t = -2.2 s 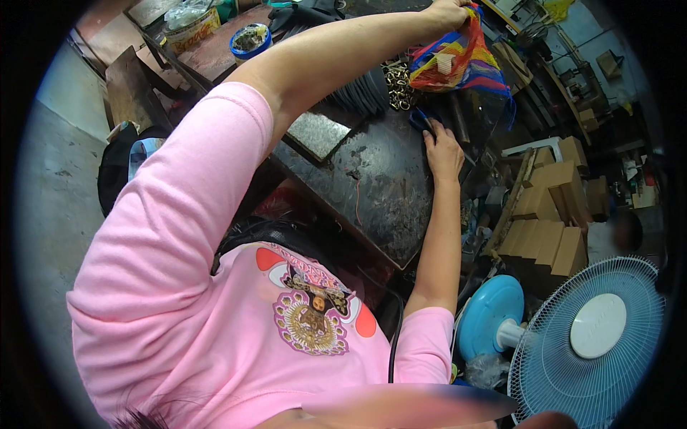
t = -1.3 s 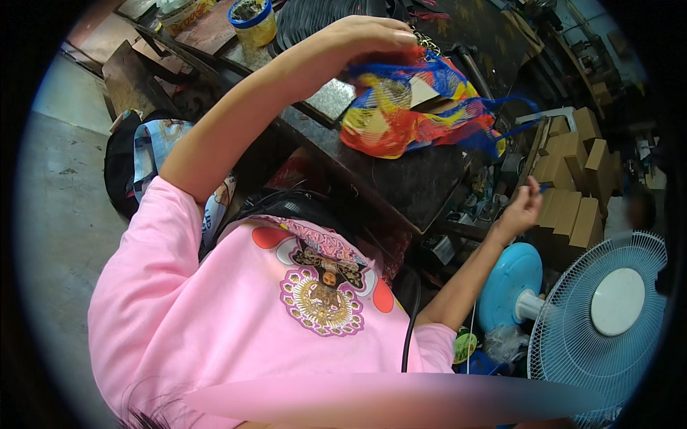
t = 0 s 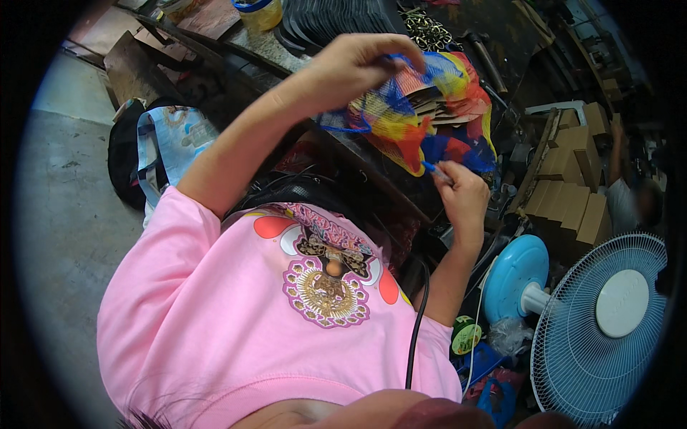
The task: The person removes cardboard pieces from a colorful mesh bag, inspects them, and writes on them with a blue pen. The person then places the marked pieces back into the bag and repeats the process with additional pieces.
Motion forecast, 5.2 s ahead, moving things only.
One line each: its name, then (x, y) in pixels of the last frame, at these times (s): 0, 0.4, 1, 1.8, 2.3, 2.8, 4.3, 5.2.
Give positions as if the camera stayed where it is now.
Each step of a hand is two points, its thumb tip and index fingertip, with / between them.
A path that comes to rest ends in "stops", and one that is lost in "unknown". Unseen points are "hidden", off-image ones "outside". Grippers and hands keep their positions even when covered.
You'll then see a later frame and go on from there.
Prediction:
colorful mesh bag: (424, 110) (440, 118) (427, 114) (423, 108) (426, 124) (430, 130) (451, 85) (417, 129)
blue pen: (437, 173) (565, 233) (476, 105) (467, 90) (462, 81) (470, 68) (423, 160) (419, 115)
stack of cardboard pattern pieces: (433, 104) (440, 108) (442, 97) (443, 87) (439, 101) (444, 97) (420, 102) (435, 80)
left hand: (401, 74)/(414, 71) (424, 74)/(438, 64) (408, 74)/(439, 51) (425, 83)/(409, 73) (417, 100)/(422, 85) (421, 74)/(438, 54) (406, 57)/(440, 78) (420, 90)/(429, 90)
right hand: (436, 173)/(440, 166) (541, 171)/(551, 156) (466, 105)/(491, 86) (463, 98)/(463, 89) (451, 75)/(475, 75) (447, 83)/(461, 58) (438, 138)/(438, 117) (403, 122)/(451, 90)

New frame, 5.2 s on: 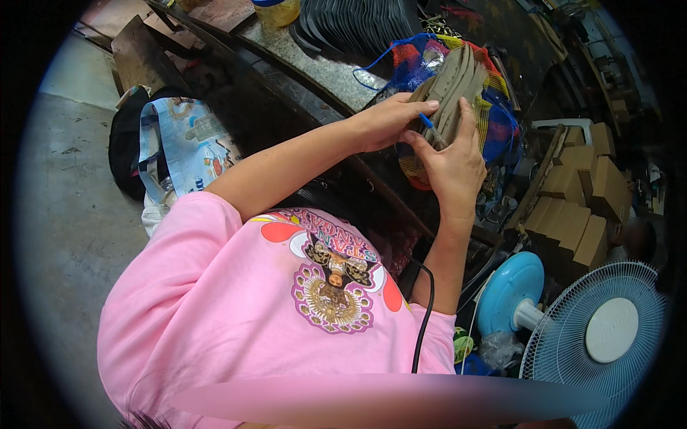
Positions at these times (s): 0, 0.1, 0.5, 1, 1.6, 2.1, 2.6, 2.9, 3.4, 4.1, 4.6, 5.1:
blue pen: (432, 128) (446, 130) (538, 175) (501, 164) (491, 169) (447, 125) (578, 132) (528, 65) (408, 107) (411, 132) (553, 150) (535, 144)
stack of cardboard pattern pieces: (451, 94) (437, 101) (431, 95) (421, 88) (424, 85) (423, 86) (422, 83) (423, 88) (426, 82) (429, 86) (422, 91) (424, 90)
bunch of large brown cardboard pieces: hidden hidden (490, 127) (470, 119) (466, 123) (473, 105) (467, 156) stops
narrow tapered cardboard piece: hidden hidden hidden hidden hidden hidden (553, 101) (527, 54) (519, 71) stops
left hand: (435, 103)/(443, 103) (429, 99)/(436, 100) (415, 87)/(422, 85) (407, 85)/(416, 79) (406, 91)/(417, 77) (407, 92)/(417, 77) (406, 91)/(415, 77) (408, 91)/(418, 77) (416, 97)/(423, 78) (418, 107)/(427, 80) (413, 102)/(422, 86) (416, 96)/(424, 78)
right hand: (415, 134)/(466, 105) (431, 133)/(464, 106) (510, 160)/(513, 145) (480, 155)/(492, 143) (471, 163)/(489, 149) (427, 141)/(464, 114) (569, 127)/(569, 124) (532, 71)/(537, 66) (419, 111)/(428, 83) (418, 141)/(437, 107) (523, 136)/(523, 119) (516, 135)/(519, 117)

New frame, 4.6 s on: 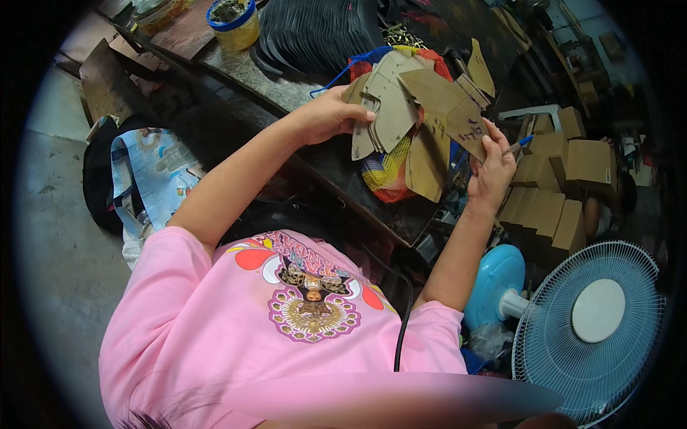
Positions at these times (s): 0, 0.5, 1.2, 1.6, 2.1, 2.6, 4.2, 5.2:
blue pen: (518, 145) (499, 142) (432, 116) (498, 150) (490, 152) (477, 133) (457, 101) (368, 144)
stack of cardboard pattern pieces: (382, 103) (384, 102) (390, 104) (391, 109) (389, 113) (375, 92) (367, 93) (384, 93)
angled cardboard pieces with handwriting: (451, 107) (460, 103) (436, 107) (452, 108) (447, 113) (451, 103) (432, 88) (440, 120)
left hand: (374, 115)/(382, 97) (376, 109)/(384, 89) (392, 123)/(394, 98) (386, 124)/(389, 97) (388, 123)/(389, 98) (358, 104)/(365, 80) (360, 89)/(369, 76) (372, 93)/(380, 84)
right hand: (487, 135)/(485, 118) (480, 135)/(482, 117) (409, 126)/(416, 110) (471, 137)/(471, 130) (461, 142)/(466, 132) (474, 132)/(477, 129) (435, 114)/(452, 88) (358, 151)/(385, 116)

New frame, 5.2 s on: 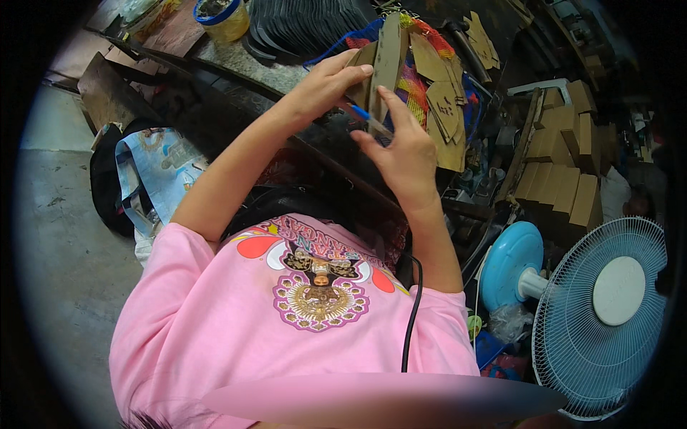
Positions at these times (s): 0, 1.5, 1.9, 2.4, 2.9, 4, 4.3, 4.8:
blue pen: (370, 120) (506, 139) (344, 132) (468, 128) (449, 140) (369, 177) (419, 178) (454, 160)
stack of cardboard pattern pieces: (381, 66) (372, 65) (367, 70) (342, 84) (362, 115) (352, 96) (357, 105) (354, 108)
angled cardboard pieces with handwriting: (440, 88) (440, 88) (440, 88) (440, 88) (440, 94) (429, 101) stops
left hand: (369, 67)/(377, 59) (357, 62)/(360, 41) (356, 68)/(354, 51) (325, 73)/(334, 49) (350, 107)/(358, 82) (356, 110)/(366, 104) (352, 107)/(362, 103) (344, 96)/(354, 99)
right hand: (361, 128)/(385, 90) (473, 128)/(482, 111) (346, 145)/(352, 111) (455, 130)/(470, 119) (443, 140)/(447, 132) (361, 162)/(371, 153) (399, 162)/(407, 154) (439, 153)/(446, 144)

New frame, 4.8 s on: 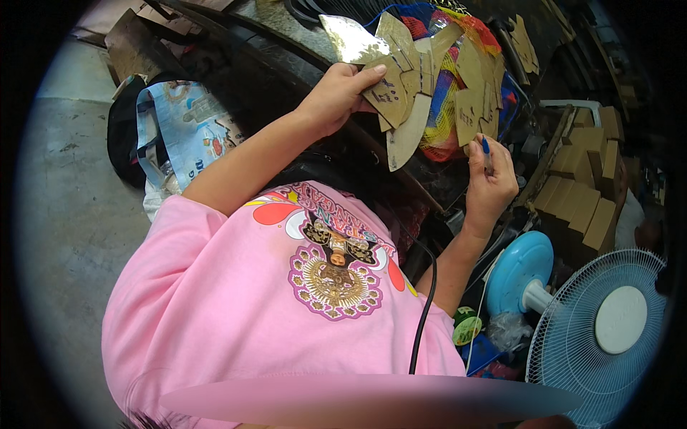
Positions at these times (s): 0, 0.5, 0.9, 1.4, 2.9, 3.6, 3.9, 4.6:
blue pen: (486, 153) (473, 137) (472, 141) (469, 151) (470, 190) (463, 206) (503, 232) (472, 225)
left hand: (386, 69)/(394, 76) (374, 69)/(383, 77) (378, 73)/(387, 78) (395, 83)/(402, 78) (443, 168)/(474, 157) (462, 181)/(436, 172) (472, 131)/(474, 189) (451, 197)/(463, 186)
right hand: (472, 144)/(481, 136) (452, 140)/(474, 124) (451, 143)/(473, 127) (453, 148)/(472, 137) (456, 173)/(453, 155) (462, 203)/(456, 184) (491, 207)/(496, 186) (466, 191)/(467, 209)

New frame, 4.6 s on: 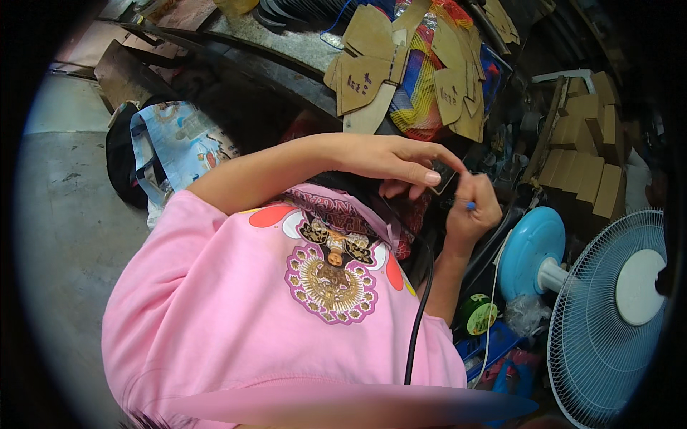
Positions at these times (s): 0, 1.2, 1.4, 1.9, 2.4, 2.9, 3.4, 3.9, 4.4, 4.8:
blue pen: (470, 206) (494, 191) (417, 150) (462, 127) (464, 132) (376, 132) (464, 114) (393, 123) (477, 144) (395, 129)
stack of cardboard pattern pieces: (370, 70) (370, 70) (374, 70) (382, 68) (396, 75) (383, 57) (386, 65) stops
bunch of large brown cardboard pieces: (469, 113) (469, 113) (469, 113) (469, 113) (469, 113) (469, 113) (469, 113) (469, 113) (469, 87) (469, 89)
angled cardboard pieces with handwriting: (451, 77) (451, 77) (451, 77) (451, 77) (460, 70) (466, 71) (466, 65) (373, 56) (373, 57) hidden
left hand: (440, 177)/(455, 166) (387, 125)/(374, 113) (371, 91)/(354, 51) (375, 94)/(372, 42) (389, 69)/(379, 42) (377, 58)/(376, 40) (376, 70)/(374, 45) (377, 66)/(374, 41) (379, 65)/(375, 40) (371, 55)/(372, 36)
right hand: (459, 171)/(463, 190) (468, 178)/(438, 151) (392, 148)/(390, 128) (443, 126)/(464, 102) (453, 126)/(462, 106) (387, 121)/(391, 97) (458, 112)/(469, 101) (393, 114)/(397, 99) (470, 143)/(482, 125) (416, 133)/(413, 98)

